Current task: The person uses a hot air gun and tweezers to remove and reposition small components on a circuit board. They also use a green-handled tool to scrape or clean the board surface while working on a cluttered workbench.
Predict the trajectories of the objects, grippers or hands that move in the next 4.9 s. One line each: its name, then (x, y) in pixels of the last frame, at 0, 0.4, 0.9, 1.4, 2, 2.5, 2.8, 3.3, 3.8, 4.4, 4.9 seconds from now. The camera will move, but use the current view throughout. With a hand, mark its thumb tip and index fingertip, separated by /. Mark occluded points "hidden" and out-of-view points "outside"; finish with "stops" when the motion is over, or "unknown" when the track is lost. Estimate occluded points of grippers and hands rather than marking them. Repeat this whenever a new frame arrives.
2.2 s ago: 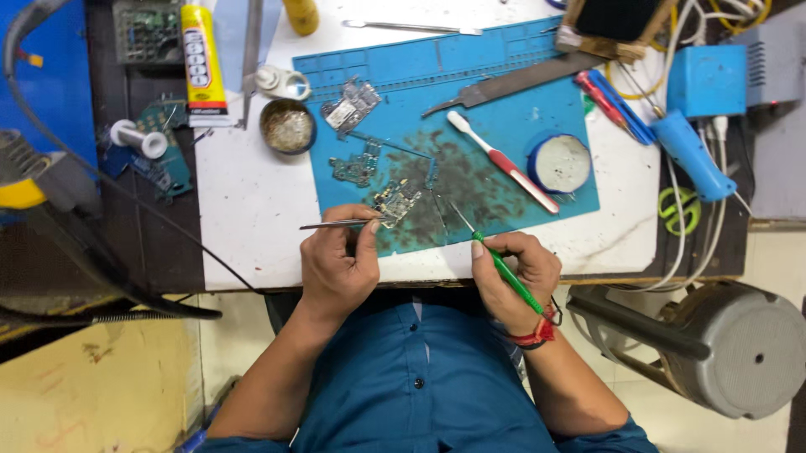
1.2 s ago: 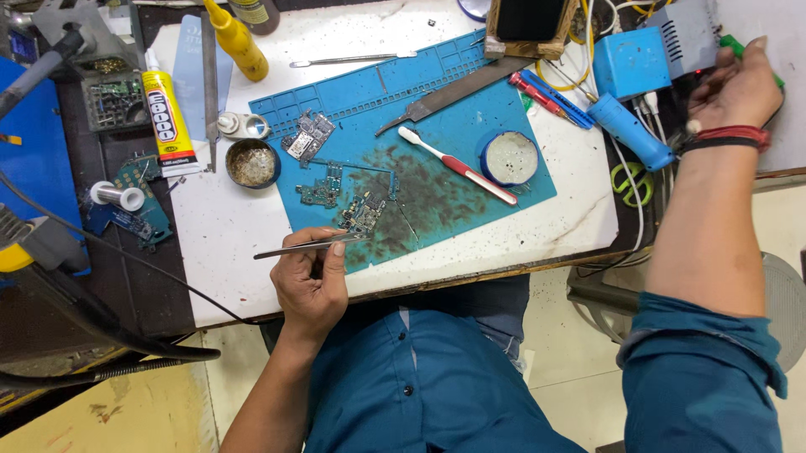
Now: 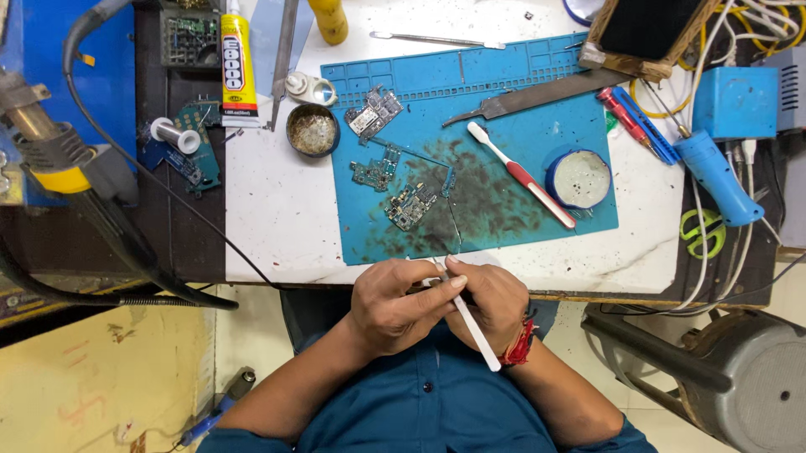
metal tweezers: (467, 316) (513, 261) (500, 255) (504, 253) (505, 249) (505, 249) (504, 248) (496, 254) (474, 261) (475, 292) (508, 263)
left hand: (455, 304)/(463, 282) (403, 234)/(391, 213) (406, 234)/(398, 219) (407, 236)/(401, 223) (406, 235)/(400, 222) (405, 235)/(399, 223) (405, 235)/(399, 222) (398, 233)/(397, 220) (398, 236)/(397, 221) (416, 278)/(423, 260) (171, 265)/(145, 265)
right hand: (444, 287)/(452, 259) (482, 244)/(488, 229) (474, 237)/(478, 227) (479, 232)/(484, 225) (478, 232)/(486, 224) (479, 232)/(485, 224) (479, 231)/(485, 224) (469, 239)/(473, 231) (449, 249)/(452, 239) (445, 283)/(447, 269) (487, 253)/(490, 239)

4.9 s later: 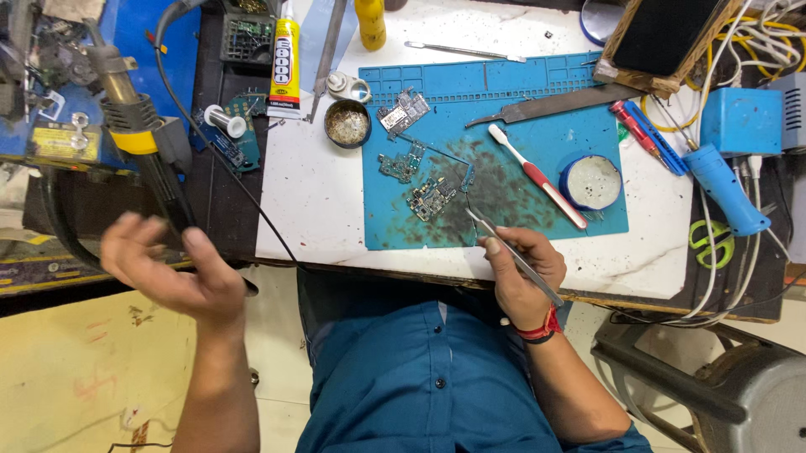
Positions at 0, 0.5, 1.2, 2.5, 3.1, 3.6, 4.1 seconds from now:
metal tweezers: (514, 255) (491, 295) hidden (503, 259) (500, 258) (502, 258) (496, 253)
black and yellow hot air gun: (140, 151) (131, 134) (484, 207) (406, 155) (401, 160) stops
left hand: (206, 234)/(183, 234) (209, 232)/(168, 220) (428, 321)/(410, 285) (398, 89)/(384, 114) (389, 106)/(380, 128) (391, 108)/(380, 130) (398, 109)/(385, 129)
right hand: (494, 246)/(498, 233) (459, 288)/(466, 277) (430, 262)/(437, 236) (481, 249)/(487, 235) (478, 248)/(483, 234) (480, 248)/(485, 234) (475, 243)/(478, 231)

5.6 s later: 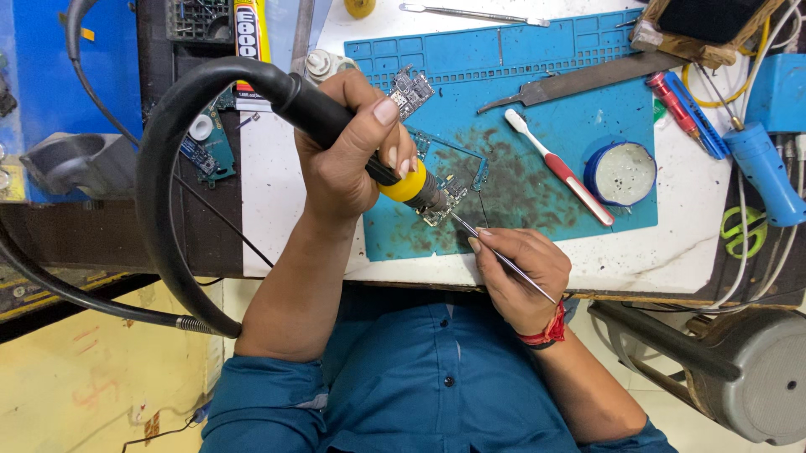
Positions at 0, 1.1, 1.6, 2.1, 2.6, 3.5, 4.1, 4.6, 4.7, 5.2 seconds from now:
metal tweezers: (502, 258) (502, 257) (502, 257) (501, 258) (502, 258) (530, 260) (529, 264) (517, 279) stops
left hand: (385, 106)/(370, 131) (390, 107)/(372, 131) (395, 109)/(377, 135) (399, 111)/(381, 135) (401, 111)/(383, 136) (344, 89)/(338, 118) (341, 91)/(335, 124) stops
right hand: (478, 243)/(483, 232) (477, 242)/(481, 230) (476, 242)/(480, 232) (476, 242)/(481, 232) (477, 242)/(481, 231) (498, 257)/(503, 244) (498, 257)/(504, 248) (492, 261)/(502, 258) stops

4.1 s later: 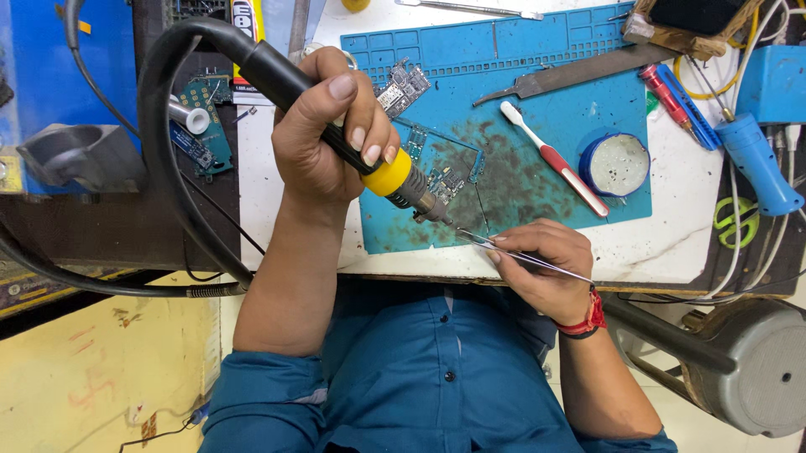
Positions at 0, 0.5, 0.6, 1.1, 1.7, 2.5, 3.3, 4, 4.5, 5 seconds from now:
metal tweezers: (526, 257) (515, 272) (514, 272) (513, 272) (514, 272) (519, 266) (517, 266) (513, 255) (497, 248) (496, 249)
left hand: (338, 83)/(332, 116) (340, 81)/(334, 116) (341, 81)/(333, 115) (340, 84)/(331, 117) (331, 83)/(325, 118) (346, 84)/(336, 116) (346, 89)/(339, 118) (342, 84)/(331, 116) (379, 97)/(363, 121) (384, 101)/(369, 126)
right hand: (496, 251)/(501, 242) (490, 255)/(499, 251) (488, 256)/(498, 252) (487, 257)/(498, 253) (489, 261)/(498, 252) (494, 258)/(500, 251) (494, 259)/(498, 250) (490, 242)/(497, 235) (475, 236)/(481, 227) (474, 238)/(479, 228)

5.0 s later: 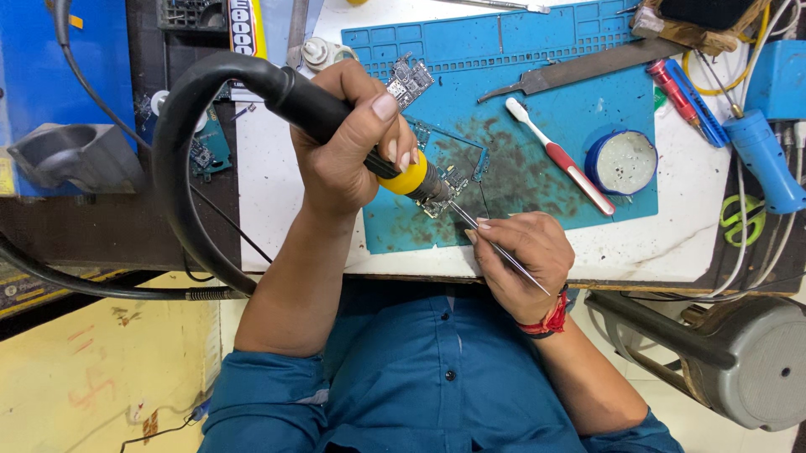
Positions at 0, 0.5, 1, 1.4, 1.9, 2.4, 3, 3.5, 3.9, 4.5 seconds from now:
black and yellow hot air gun: (392, 165) (394, 166) (393, 166) (393, 166) (386, 166) (371, 161) (387, 162) (401, 168) stops
left hand: (386, 100)/(371, 125) (388, 104)/(373, 129) (388, 104)/(373, 129) (389, 104)/(373, 129) (365, 96)/(351, 121) (320, 87)/(315, 119) (368, 101)/(355, 121) (400, 113)/(384, 137) (406, 114)/(388, 138) (407, 117)/(391, 141)

